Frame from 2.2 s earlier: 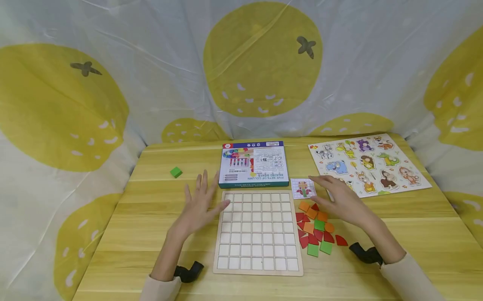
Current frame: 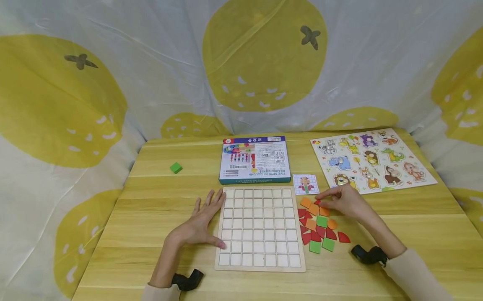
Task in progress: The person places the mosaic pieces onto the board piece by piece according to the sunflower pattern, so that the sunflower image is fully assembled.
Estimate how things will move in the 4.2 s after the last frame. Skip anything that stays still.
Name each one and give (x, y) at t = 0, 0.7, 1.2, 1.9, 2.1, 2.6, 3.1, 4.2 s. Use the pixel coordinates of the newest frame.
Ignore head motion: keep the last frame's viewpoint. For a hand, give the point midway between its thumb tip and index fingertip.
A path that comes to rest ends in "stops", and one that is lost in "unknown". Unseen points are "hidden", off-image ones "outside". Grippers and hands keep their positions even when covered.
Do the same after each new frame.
red triangle mosaic piece: (317, 201) (319, 203) (319, 202) (314, 199) (307, 199) (283, 200) (267, 202) (267, 202)
right hand: (314, 202) (317, 205) (317, 205) (312, 201) (305, 200) (280, 201) (263, 202) (263, 203)

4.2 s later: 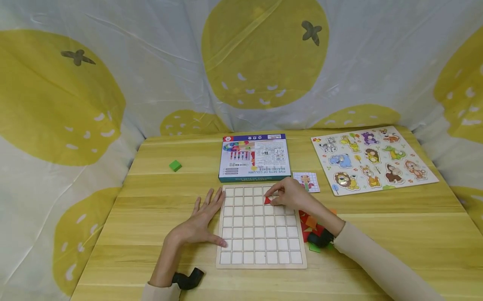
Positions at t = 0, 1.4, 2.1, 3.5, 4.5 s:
right hand: (263, 201) (277, 196) (303, 201) stops

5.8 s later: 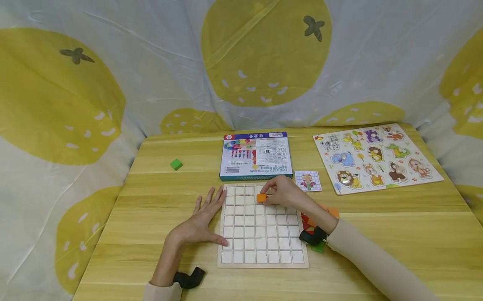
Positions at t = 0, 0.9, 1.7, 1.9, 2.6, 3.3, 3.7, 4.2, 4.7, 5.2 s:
red triangle mosaic piece: hidden hidden hidden hidden (310, 211) (312, 205) (313, 205) (312, 204) (313, 201) (273, 198)
right hand: (257, 201) (255, 201) (258, 196) (275, 191) (305, 209) (309, 206) (311, 207) (310, 206) (309, 203) (268, 200)

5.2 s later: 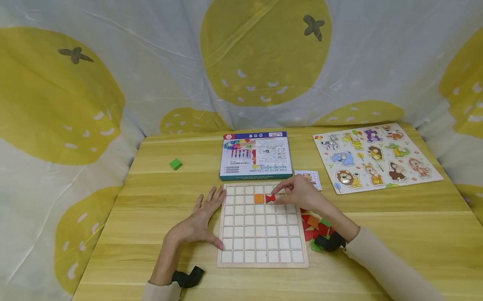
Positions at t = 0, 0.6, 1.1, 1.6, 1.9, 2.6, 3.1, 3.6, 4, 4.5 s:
red triangle mosaic piece: (272, 198) (250, 199) stops
right hand: (268, 200) (245, 201) (245, 201) (245, 202) (245, 201) (266, 197) (313, 202) stops

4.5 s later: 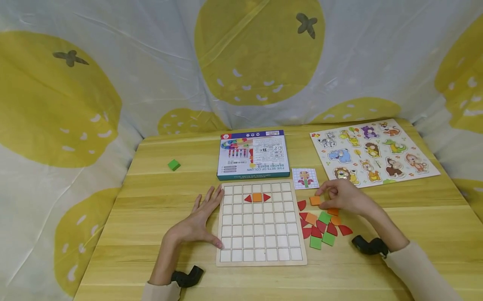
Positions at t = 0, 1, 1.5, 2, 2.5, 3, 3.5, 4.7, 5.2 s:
orange square mosaic piece: (315, 200) (270, 207) stops
orange round mosaic piece: (335, 220) (335, 220) (335, 220) (335, 220) (335, 220) (335, 220) (336, 219) (326, 207) (324, 207)
right hand: (313, 202) (267, 208) (265, 208) (263, 209) (270, 202) (310, 207) (329, 216) (324, 210) (320, 210)

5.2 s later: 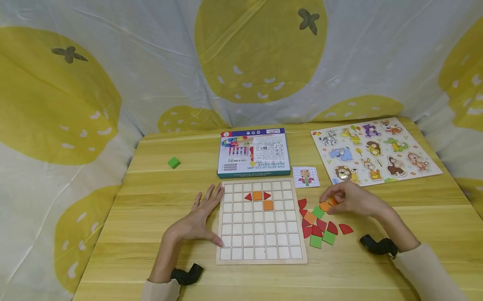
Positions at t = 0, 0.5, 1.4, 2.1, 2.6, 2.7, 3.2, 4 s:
orange round mosaic piece: (325, 206) (305, 201) (260, 205) stops
right hand: (321, 208) (300, 204) (254, 207) (252, 207) (277, 197) (287, 198) (312, 209) (304, 210)

